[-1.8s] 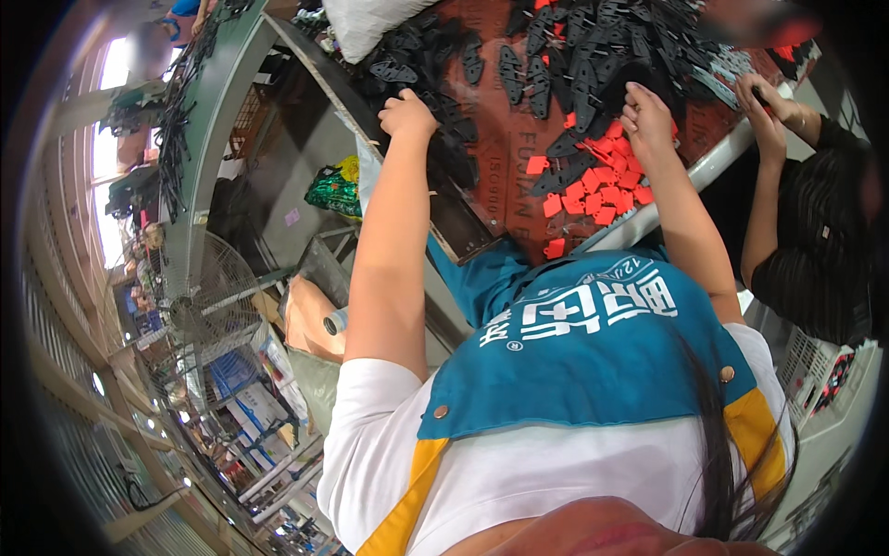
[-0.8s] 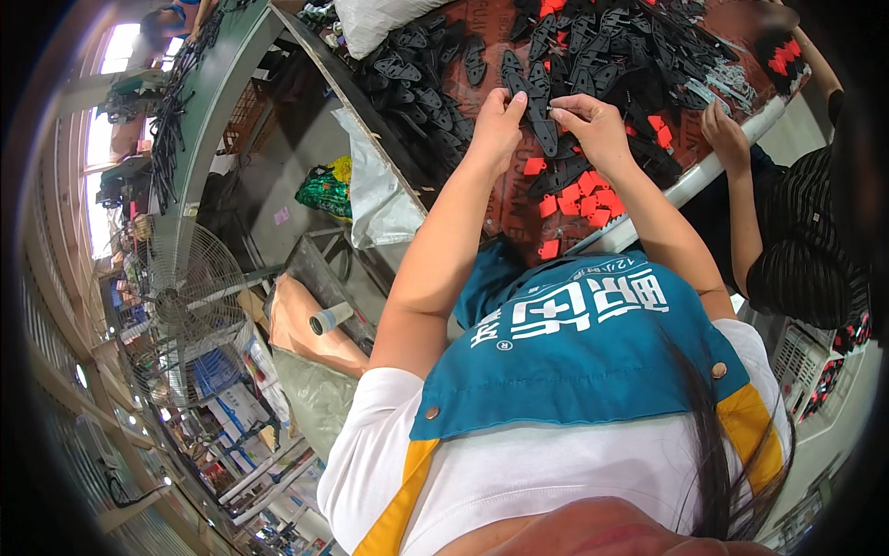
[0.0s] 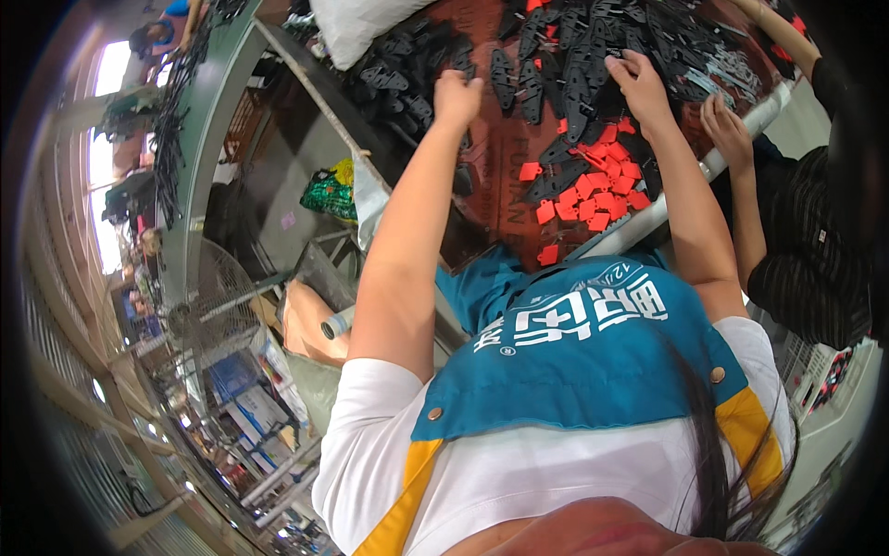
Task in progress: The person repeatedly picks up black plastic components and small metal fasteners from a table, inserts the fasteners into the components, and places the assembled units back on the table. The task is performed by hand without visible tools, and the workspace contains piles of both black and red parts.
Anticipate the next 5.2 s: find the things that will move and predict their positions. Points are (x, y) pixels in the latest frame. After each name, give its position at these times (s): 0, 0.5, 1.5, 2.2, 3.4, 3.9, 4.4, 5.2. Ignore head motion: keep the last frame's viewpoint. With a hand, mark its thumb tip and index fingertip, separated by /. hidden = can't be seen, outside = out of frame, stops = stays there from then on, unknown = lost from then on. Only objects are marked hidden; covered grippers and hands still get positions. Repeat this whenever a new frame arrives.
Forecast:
black plastic plate: (463, 61) (468, 65) (468, 40) (484, 38) (413, 54) (425, 160) hidden hidden
handful of small metal fasteners: hidden hidden hidden (738, 61) (632, 66) (501, 144) stops
left hand: (480, 81)/(461, 74) (474, 83)/(451, 81) (476, 80)/(452, 88) (483, 87)/(462, 91) (452, 68)/(444, 81) (424, 53)/(421, 69) (421, 54)/(417, 71) (378, 65)/(382, 80)
right hand: (608, 60)/(619, 52) (624, 115)/(621, 113) (720, 28)/(714, 19) (722, 52)/(748, 51) (643, 38)/(638, 51) (530, 124)/(529, 110) (499, 205)/(488, 195) (499, 203)/(482, 196)

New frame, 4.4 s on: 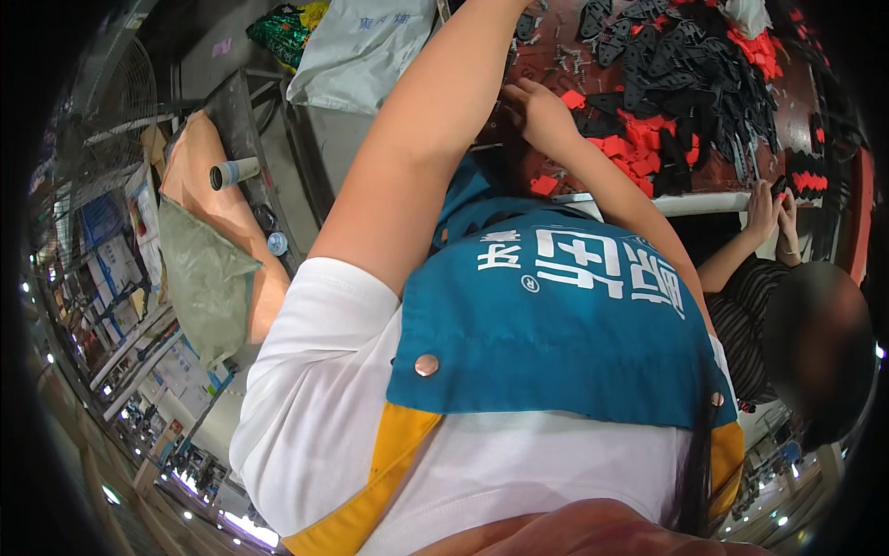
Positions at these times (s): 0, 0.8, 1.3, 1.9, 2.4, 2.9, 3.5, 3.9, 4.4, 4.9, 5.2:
black plastic plate: hidden hidden (415, 17) (409, 20) (526, 23) (532, 7) (551, 37) (559, 49) hidden hidden hidden
left hand: outside outside (425, 23)/(421, 22) (425, 41)/(420, 38) (530, 27)/(525, 33) (536, 16)/(530, 14) (557, 52)/(551, 34) (569, 67)/(563, 43) outside outside outside
right hand: (514, 110)/(508, 95) (511, 109)/(497, 92) (495, 118)/(484, 111) (526, 75)/(527, 69) (510, 83)/(511, 72) (518, 93)/(519, 82) (576, 46)/(572, 39) (580, 46)/(574, 58) (629, 53)/(620, 48) (525, 50)/(549, 38) (538, 39)/(557, 21)

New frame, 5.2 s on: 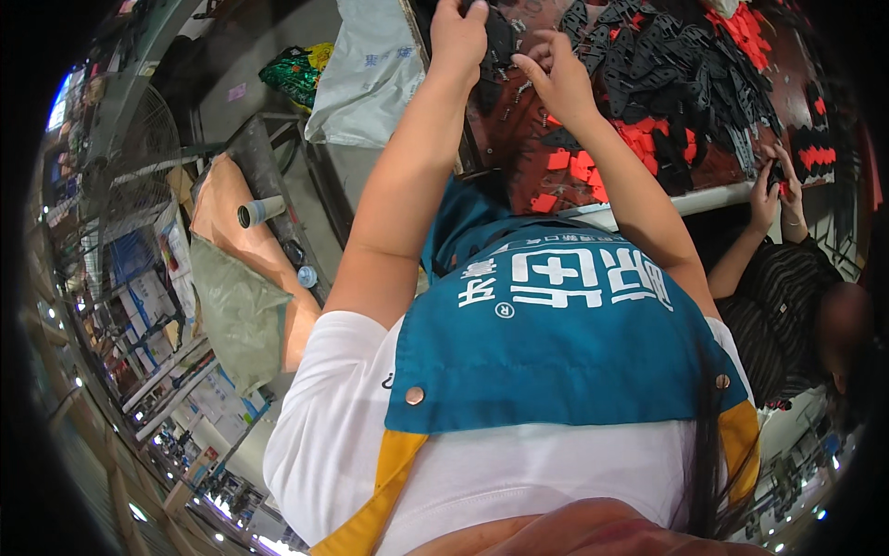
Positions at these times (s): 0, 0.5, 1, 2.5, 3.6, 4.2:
black plastic plate: (497, 35) (517, 33) (531, 42) hidden hidden hidden
black plastic plate: hidden hidden hidden (502, 52) (567, 70) (631, 54)
left hand: (486, 3)/outside (517, 22)/(516, 17) (529, 27)/(530, 24) (511, 76)/(486, 60) (570, 67)/(576, 68) (572, 23)/(552, 13)
right hand: (516, 63)/(532, 42) (537, 75)/(538, 65) (554, 44)/(551, 41) (618, 70)/(624, 75) (593, 83)/(588, 78) (648, 48)/(644, 48)

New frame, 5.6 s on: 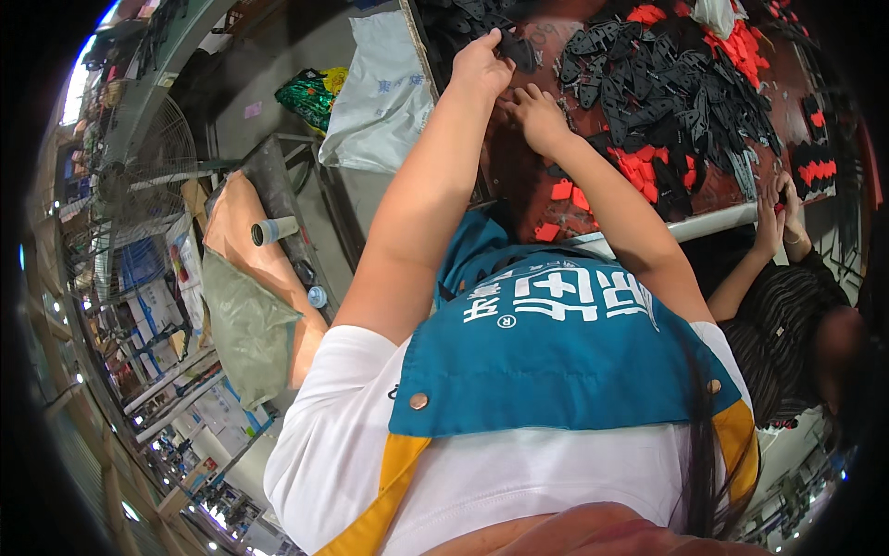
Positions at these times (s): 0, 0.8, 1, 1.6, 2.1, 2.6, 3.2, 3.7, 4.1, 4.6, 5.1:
black plastic plate: (515, 49) (552, 61) (553, 63) hidden hidden hidden hidden hidden hidden hidden hidden
black plastic plate: hidden hidden hidden hidden (502, 34) (505, 50) (563, 65) (594, 63) hidden hidden hidden
small metal fastener: hidden hidden hidden hidden hidden hidden (574, 63) (605, 56) hidden hidden hidden
left hand: (490, 30)/(497, 28) (544, 40)/(543, 34) (547, 44)/(547, 37) (484, 31)/(484, 31) (494, 27)/(504, 29) (485, 28)/(490, 26) (555, 53)/(557, 49) (545, 48)/(541, 43) (478, 26)/(471, 23) (508, 34)/(494, 34) (471, 31)/(483, 35)
right hand: (520, 116)/(509, 110) (571, 62)/(567, 59) (568, 58)/(569, 61) (553, 27)/(563, 9) (497, 40)/(514, 24) (549, 113)/(544, 102) (579, 69)/(578, 64) (612, 53)/(615, 61) (529, 44)/(539, 27) (529, 77)/(526, 50) (533, 91)/(527, 79)

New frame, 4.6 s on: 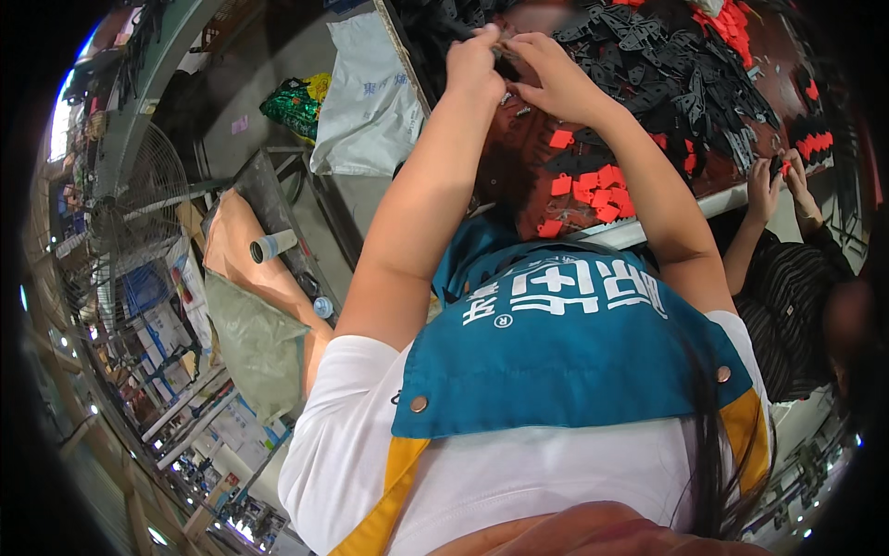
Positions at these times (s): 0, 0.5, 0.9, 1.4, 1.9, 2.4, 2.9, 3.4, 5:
black plastic plate: (493, 50) (483, 48) (517, 45) (535, 52) (585, 59) hidden hidden hidden hidden
black plastic plate: hidden hidden hidden hidden hidden (463, 32) (503, 36) (503, 53) (562, 63)
small metal fastener: hidden (532, 51) (544, 48) (550, 45) hidden hidden hidden hidden hidden
small metal fastener: hidden hidden hidden hidden hidden hidden hidden (577, 122) (574, 63)
left hand: (495, 26)/(480, 27) (456, 26)/(469, 30) (517, 29)/(518, 27) (535, 35)/(542, 30) (536, 36)/(533, 35) (453, 20)/(435, 19) (486, 26)/(491, 27) (489, 33)/(493, 33) (563, 58)/(562, 52)
right hand: (520, 71)/(516, 42) (525, 83)/(518, 70) (551, 51)/(547, 44) (559, 42)/(556, 40) (595, 39)/(600, 42) (477, 40)/(483, 27) (497, 44)/(510, 31) (584, 127)/(585, 120) (588, 64)/(586, 58)

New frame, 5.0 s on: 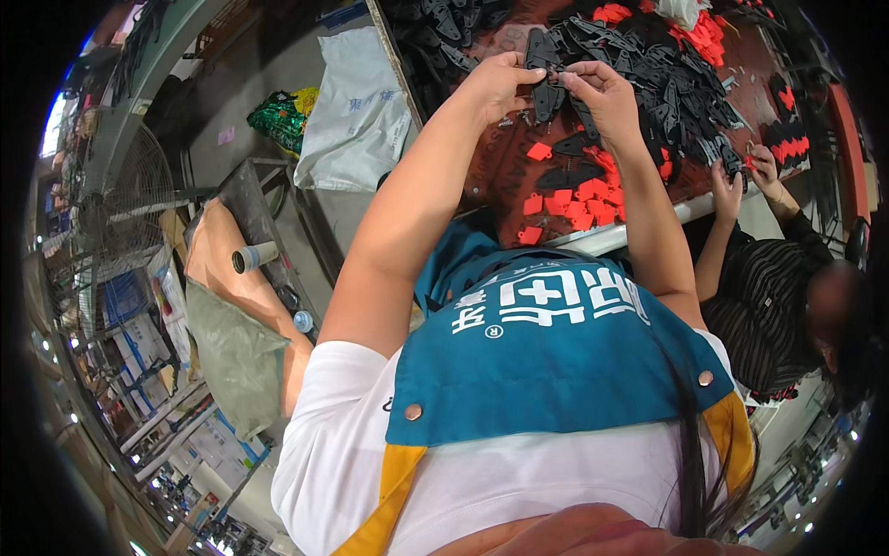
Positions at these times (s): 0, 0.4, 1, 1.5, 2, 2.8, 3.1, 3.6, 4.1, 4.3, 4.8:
black plastic plate: hidden hidden hidden (469, 67) (485, 41) (551, 82) (670, 76) hidden hidden hidden hidden
black plastic plate: hidden hidden hidden hidden hidden hidden hidden hidden (510, 68) (523, 74) (535, 86)
small metal fastener: hidden hidden hidden hidden (585, 101) (562, 79) hidden hidden hidden hidden hidden
left hand: (544, 71)/(543, 65) (546, 70)/(543, 59) (479, 40)/(465, 34) (464, 71)/(455, 55) (479, 50)/(475, 44) (556, 79)/(547, 68) (480, 52)/(467, 26) (437, 13)/(438, 9) (507, 53)/(507, 50) (521, 60)/(522, 55) (531, 77)/(530, 68)
right hand: (568, 76)/(565, 70) (561, 70)/(559, 69) (579, 96)/(580, 90) (550, 110)/(554, 102) (589, 105)/(592, 100) (577, 77)/(572, 79) (653, 65)/(670, 66) (544, 125)/(539, 122) (543, 85)/(542, 80) (545, 81)/(542, 76) (556, 84)/(554, 89)

